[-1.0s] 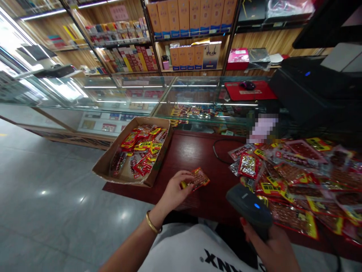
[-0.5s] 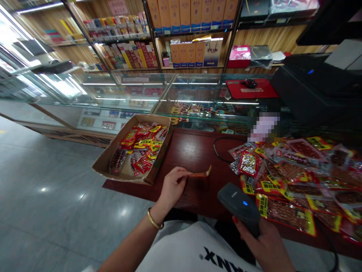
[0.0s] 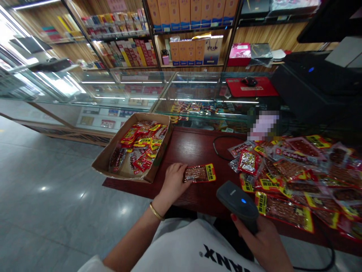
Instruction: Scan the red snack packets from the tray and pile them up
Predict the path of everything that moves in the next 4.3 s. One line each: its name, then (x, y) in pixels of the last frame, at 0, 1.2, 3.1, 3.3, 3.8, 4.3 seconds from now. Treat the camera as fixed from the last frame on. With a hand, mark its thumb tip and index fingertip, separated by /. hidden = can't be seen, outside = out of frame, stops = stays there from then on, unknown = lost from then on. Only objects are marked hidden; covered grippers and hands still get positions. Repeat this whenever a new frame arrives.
black handheld barcode scanner: (238, 203) (244, 205) hidden (242, 201) (238, 201) (247, 204)
yellow-ended spicy strip packet: (199, 174) (214, 168) (304, 143) stops
small red snack packet: hidden hidden (137, 148) (174, 155) (192, 163) (212, 165)
left hand: (190, 181)/(190, 167) (208, 171)/(212, 167) (135, 152)/(139, 149) (171, 158)/(171, 151) (194, 166)/(195, 160) (213, 167)/(212, 161)
right hand: (234, 216)/(239, 226) (243, 218)/(236, 211) unknown

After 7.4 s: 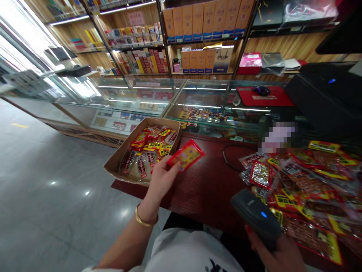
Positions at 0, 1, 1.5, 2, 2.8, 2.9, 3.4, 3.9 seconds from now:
black handheld barcode scanner: (257, 215) (258, 220) (259, 217) (258, 218) (307, 251) (303, 248) (280, 232) (261, 218)
small red snack packet: (187, 156) (205, 163) (214, 166) (225, 168) hidden hidden hidden hidden
clear packet of dark snack: (141, 167) (141, 167) (141, 167) (141, 167) (141, 167) (141, 167) (142, 166) (163, 151)
left hand: (178, 165)/(178, 164) (206, 171)/(205, 167) (216, 176)/(214, 171) (224, 177)/(224, 172) (281, 179)/(285, 176) (251, 175)/(254, 174) (144, 165)/(138, 165) (165, 163)/(166, 152)
right hand: (248, 233)/(248, 230) (252, 234)/(261, 258) (253, 228)/(255, 241) (255, 232)/(249, 223) (292, 263)/outside unknown

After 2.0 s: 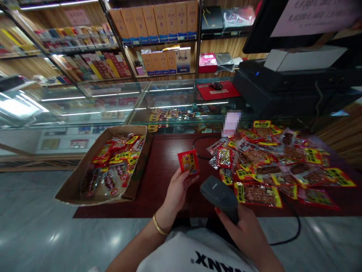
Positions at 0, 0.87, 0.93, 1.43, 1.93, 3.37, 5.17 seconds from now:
black handheld barcode scanner: (219, 196) (255, 208) (252, 207) (237, 201) (224, 196) (231, 199) (223, 194)
clear packet of dark snack: (110, 184) (110, 184) (110, 184) (107, 185) (123, 162) (199, 171) (250, 139)
small red snack packet: hidden hidden hidden hidden (101, 155) (101, 155) (135, 161)
left hand: (188, 171)/(189, 166) (230, 158)/(233, 156) (208, 162)/(211, 160) (109, 183)/(102, 185) (126, 175)/(127, 163) (201, 180)/(202, 169) (131, 166)/(135, 161)
right hand: (217, 209)/(214, 204) (246, 223)/(249, 238) unknown

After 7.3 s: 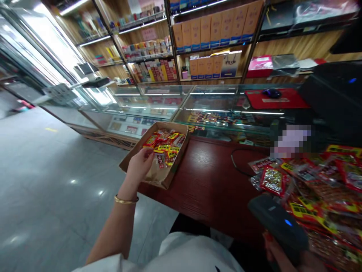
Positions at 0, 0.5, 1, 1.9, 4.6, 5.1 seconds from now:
clear packet of dark snack: (161, 160) (160, 160) (183, 160) (223, 182) hidden hidden
clear packet of dark snack: hidden hidden hidden (147, 164) (147, 164) (142, 151)
left hand: (156, 154)/(156, 151) (161, 165)/(159, 158) (174, 160)/(176, 158) (214, 181)/(216, 179) unknown

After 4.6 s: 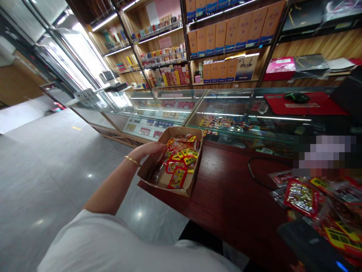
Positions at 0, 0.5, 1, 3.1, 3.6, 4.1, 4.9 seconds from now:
black handheld barcode scanner: hidden hidden (311, 265) hidden hidden (311, 261) (315, 259)
clear packet of dark snack: (158, 172) (157, 154) (225, 188) hidden hidden hidden hidden
clear packet of dark snack: (159, 168) (159, 168) (159, 168) (159, 168) (159, 166) (213, 187) (244, 199)

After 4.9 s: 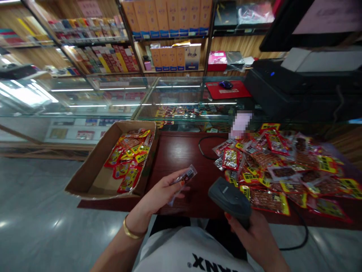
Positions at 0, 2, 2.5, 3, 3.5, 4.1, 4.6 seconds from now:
small red snack packet: (130, 179) (123, 168) (180, 170) (182, 168) (187, 169) (185, 165) (194, 167)
left hand: (185, 185)/(186, 171) (132, 169)/(134, 165) (187, 169)/(186, 162) (184, 166)/(185, 161) (187, 167)/(189, 163) (186, 164)/(187, 159) (197, 167)/(198, 161)
right hand: (223, 214)/(224, 223) (224, 219)/(225, 229) (227, 219)/(223, 217) (224, 220)/(220, 215) (223, 221)/(224, 227) (227, 217)/(233, 232) (233, 216)/(232, 222)

